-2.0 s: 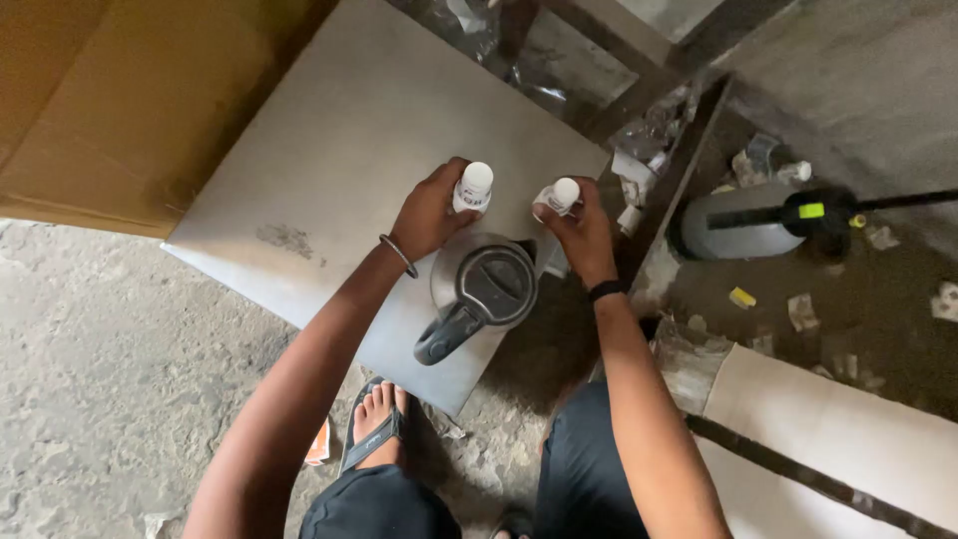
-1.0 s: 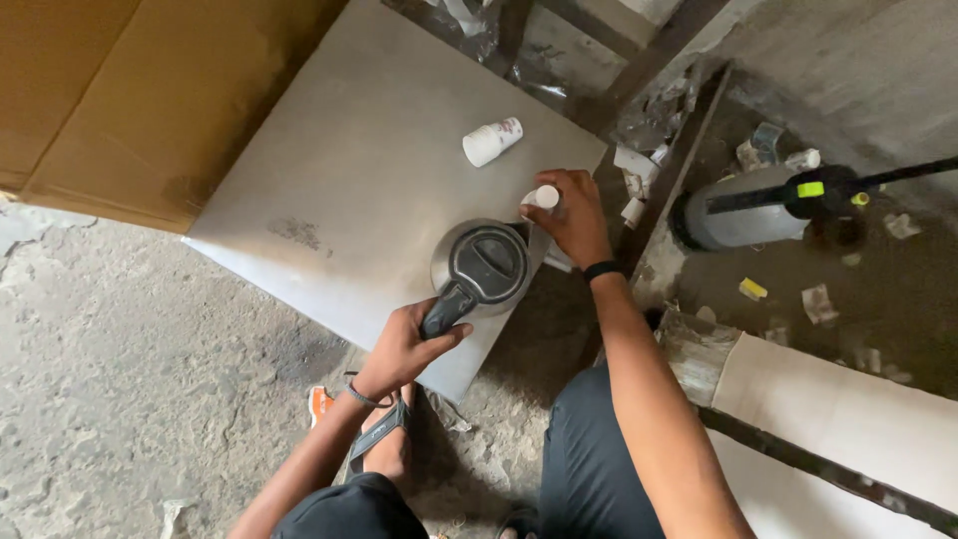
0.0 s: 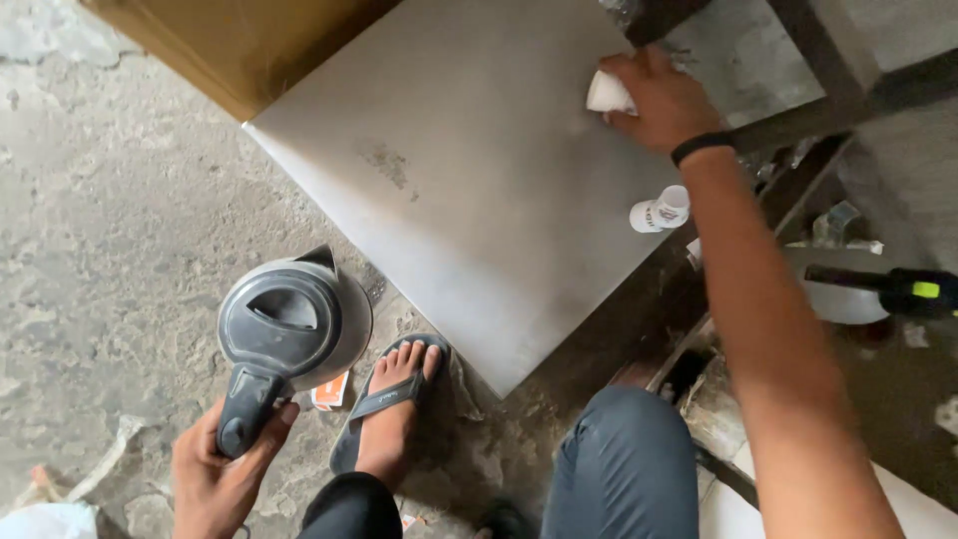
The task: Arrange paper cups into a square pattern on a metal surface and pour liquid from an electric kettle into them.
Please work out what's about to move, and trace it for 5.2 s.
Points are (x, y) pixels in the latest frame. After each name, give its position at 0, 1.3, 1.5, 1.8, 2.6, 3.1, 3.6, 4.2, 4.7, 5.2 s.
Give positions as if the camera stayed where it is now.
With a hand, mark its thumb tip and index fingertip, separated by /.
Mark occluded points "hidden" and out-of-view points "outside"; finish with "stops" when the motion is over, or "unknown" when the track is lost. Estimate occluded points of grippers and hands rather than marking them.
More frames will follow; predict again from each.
steel electric kettle: (292, 326) (261, 365) (235, 390) (233, 391) (250, 355) (250, 361) (255, 361) (241, 370) (232, 389) (240, 385)
white paper cup: hidden (349, 293) (311, 301) (301, 303) (293, 150) (270, 103) (263, 111) stops
white paper cup: hidden hidden hidden hidden hidden hidden hidden (413, 244) (308, 296) (312, 297)
left hand: (289, 418)/(279, 401) (256, 456)/(227, 451) (233, 474)/(210, 469) (226, 476)/(206, 469) (251, 431)/(241, 425) (249, 433)/(241, 422) (256, 431)/(248, 413) (238, 453)/(229, 442) (225, 472)/(197, 467) (232, 463)/(213, 453)
right hand: (612, 117)/(607, 64) (332, 317)/(321, 271) (308, 317)/(255, 274) (297, 318)/(240, 275) (270, 190)/(249, 117) (263, 140)/(245, 65) (579, 167)/(597, 124) (377, 280)/(364, 251) (290, 313)/(240, 276) (296, 313)/(245, 277)

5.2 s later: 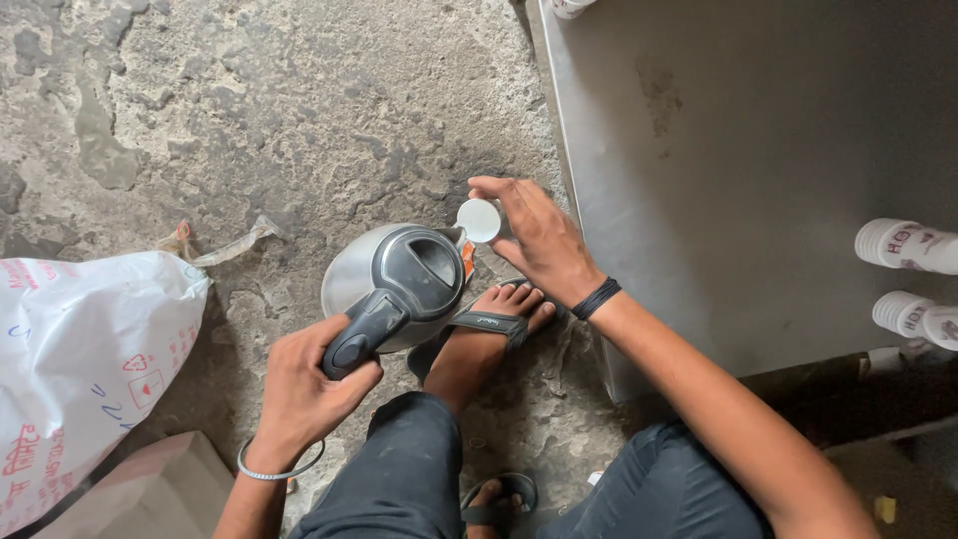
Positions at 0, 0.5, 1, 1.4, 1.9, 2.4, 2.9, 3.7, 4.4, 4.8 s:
steel electric kettle: (395, 281) (405, 259) (395, 257) (405, 257) (406, 264) (400, 271) (397, 281) (401, 266) (410, 268) (415, 273)
white paper cup: (479, 220) (565, 148) (599, 40) (587, 48) stops
white paper cup: hidden hidden hidden hidden outside (520, 234) (478, 223) (582, 170) (601, 110) (601, 110)
left hand: (369, 362)/(352, 341) (371, 344)/(372, 328) (368, 332)/(371, 312) (380, 332)/(377, 320) (380, 336)/(375, 321) (369, 357)/(346, 340) (372, 363)/(349, 341) (372, 351)/(355, 334) (383, 349)/(366, 333) (384, 354)/(373, 339)
right hand: (486, 241)/(473, 181) (539, 179)/(582, 107) (570, 79)/outside (872, 235)/(945, 199) outside (527, 258)/(523, 208) (495, 239)/(466, 182) (558, 199)/(592, 128) (668, 178)/(706, 118) (880, 289)/(935, 248)

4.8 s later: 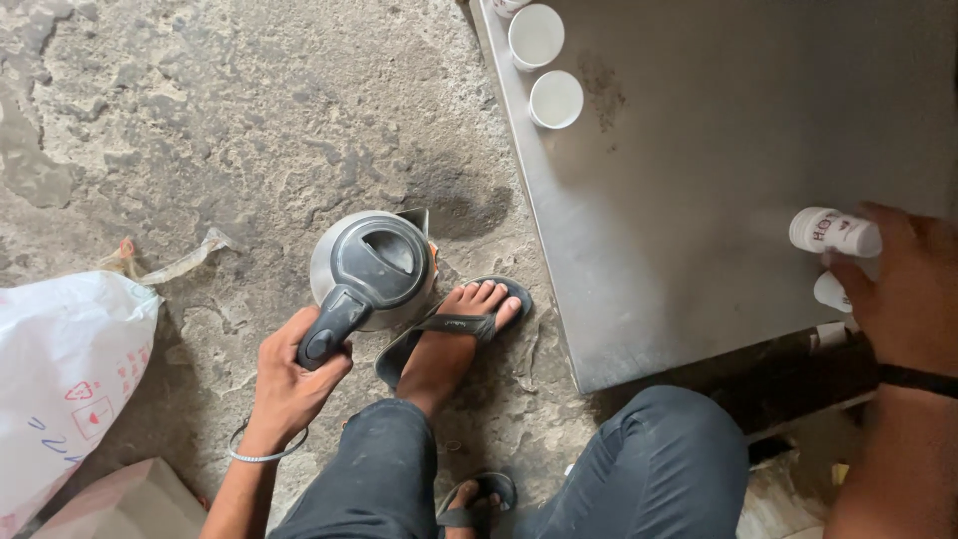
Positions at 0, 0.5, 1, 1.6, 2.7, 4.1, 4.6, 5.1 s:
steel electric kettle: (373, 271) (355, 269) (354, 268) (341, 283) (354, 268) (360, 274) (359, 299) (353, 312)
white paper cup: hidden (882, 234) (497, 229) (414, 215) (522, 193) (573, 159) stops
white paper cup: hidden hidden hidden hidden hidden (934, 245) (473, 255) (431, 257)
left hand: (345, 357)/(332, 342) (333, 348)/(324, 333) (324, 353)/(318, 335) (313, 378)/(289, 359) (323, 355)/(314, 339) (343, 337)/(327, 318) (325, 380)/(305, 360) (331, 391)/(309, 365)
right hand: (825, 258)/(872, 216) (856, 259)/(910, 210) (507, 263)/(526, 202) (419, 232)/(405, 181) (493, 226)/(517, 168) (896, 255)/outside (482, 279)/(471, 233) (445, 265)/(426, 230)

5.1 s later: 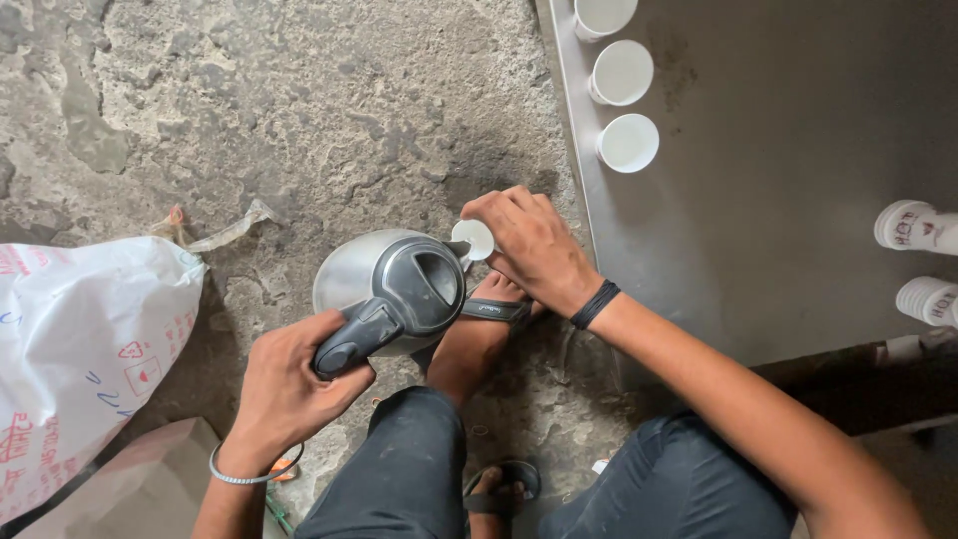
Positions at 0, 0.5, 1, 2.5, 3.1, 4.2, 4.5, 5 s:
steel electric kettle: (389, 289) (398, 290) (391, 258) (386, 261) (390, 302) (406, 281) (383, 255) (377, 257)
white paper cup: (473, 240) (482, 239) (608, 235) (637, 203) stops
white paper cup: hidden hidden hidden (912, 260) (493, 258) (561, 286) (642, 263) (642, 262)
left hand: (363, 367)/(343, 339) (363, 367)/(344, 342) (364, 337)/(348, 321) (360, 332)/(347, 314) (351, 394)/(331, 369) (365, 366)/(347, 340) (363, 326)/(347, 315) (355, 325)/(341, 315)
right hand: (485, 249)/(469, 210) (501, 251)/(481, 212) (582, 260)/(618, 205) (889, 280)/(933, 222) (505, 282)/(497, 230) (567, 319)/(570, 256) (640, 291)/(656, 234) (797, 236)/(873, 191)

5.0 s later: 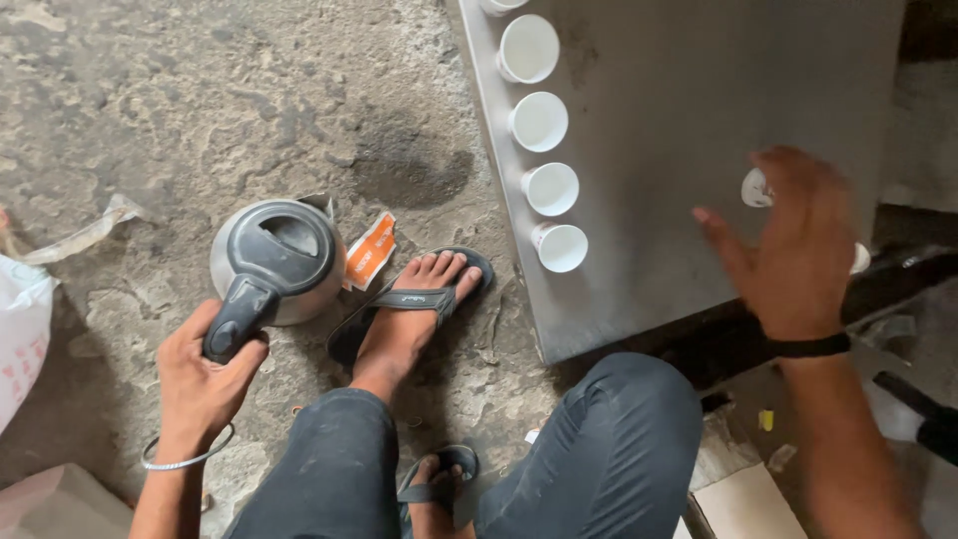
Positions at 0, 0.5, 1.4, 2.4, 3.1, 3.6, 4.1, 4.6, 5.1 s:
steel electric kettle: (277, 260) (280, 260) (283, 256) (285, 280) (290, 296) (294, 298) (295, 294) (287, 257) (246, 229)
stack of red-printed paper cups: (757, 187) (757, 187) (770, 203) (734, 156) stops
white paper cup: hidden hidden (791, 213) (491, 223) (386, 219) (383, 216) (387, 216) (490, 203) (631, 171)
left hand: (259, 340)/(241, 330) (258, 339)/(239, 325) (261, 343)/(243, 327) (244, 387)/(219, 368) (251, 406)/(222, 381) (267, 398)/(240, 368) (265, 395)/(236, 367) (253, 366)/(231, 344) (237, 308)/(228, 292)
right hand: (698, 210)/(760, 165) (791, 216)/(832, 186) (755, 213)/(831, 190) (496, 263)/(514, 226) (398, 230)/(364, 167) (404, 225)/(358, 161) (402, 231)/(363, 163) (472, 241)/(527, 144) (612, 198)/(680, 126)

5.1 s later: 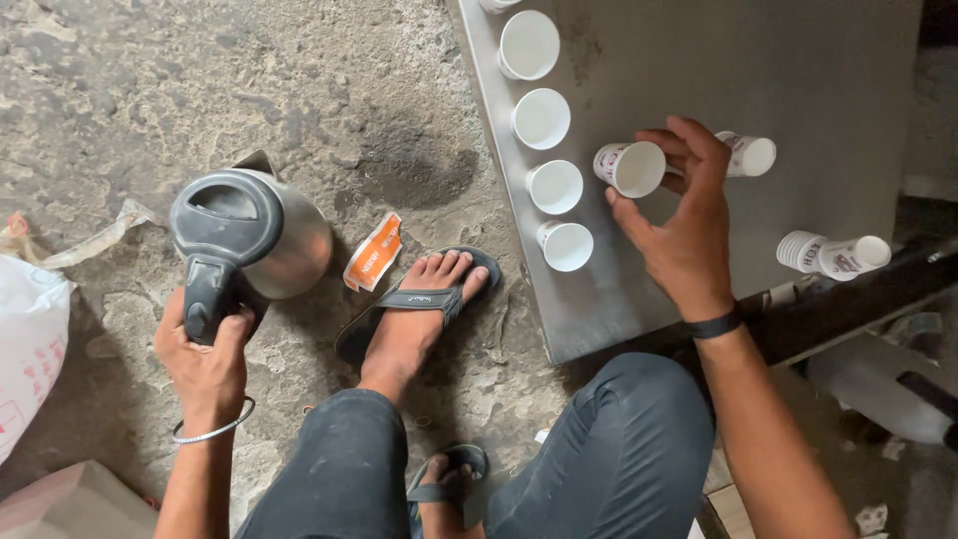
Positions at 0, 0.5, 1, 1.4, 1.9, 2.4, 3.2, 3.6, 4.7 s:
steel electric kettle: (249, 235) (247, 230) (251, 232) (248, 235) (247, 232) (248, 229) (250, 229) (265, 245) (301, 290)
stack of red-printed paper cups: (747, 156) (747, 156) (747, 156) (747, 156) (747, 156) (752, 170) (760, 191) (509, 330) (406, 227)
white paper cup: (566, 246) (566, 246) (566, 246) (566, 246) (596, 247) (692, 163) (675, 156) stops
left hand: (241, 313)/(232, 297) (235, 305)/(224, 297) (239, 303)/(227, 293) (235, 310)/(225, 295) (232, 306)/(222, 298) (234, 303)/(220, 299) (232, 307)/(219, 298) (228, 344)/(214, 304) (250, 398)/(227, 368)
right hand: (611, 196)/(677, 121) (597, 194)/(652, 120) (602, 206)/(658, 128) (542, 278)/(581, 207) (580, 270)/(618, 213) (669, 184)/(734, 125) (738, 208)/(763, 167) (501, 359)/(502, 308) (418, 248)/(408, 174)

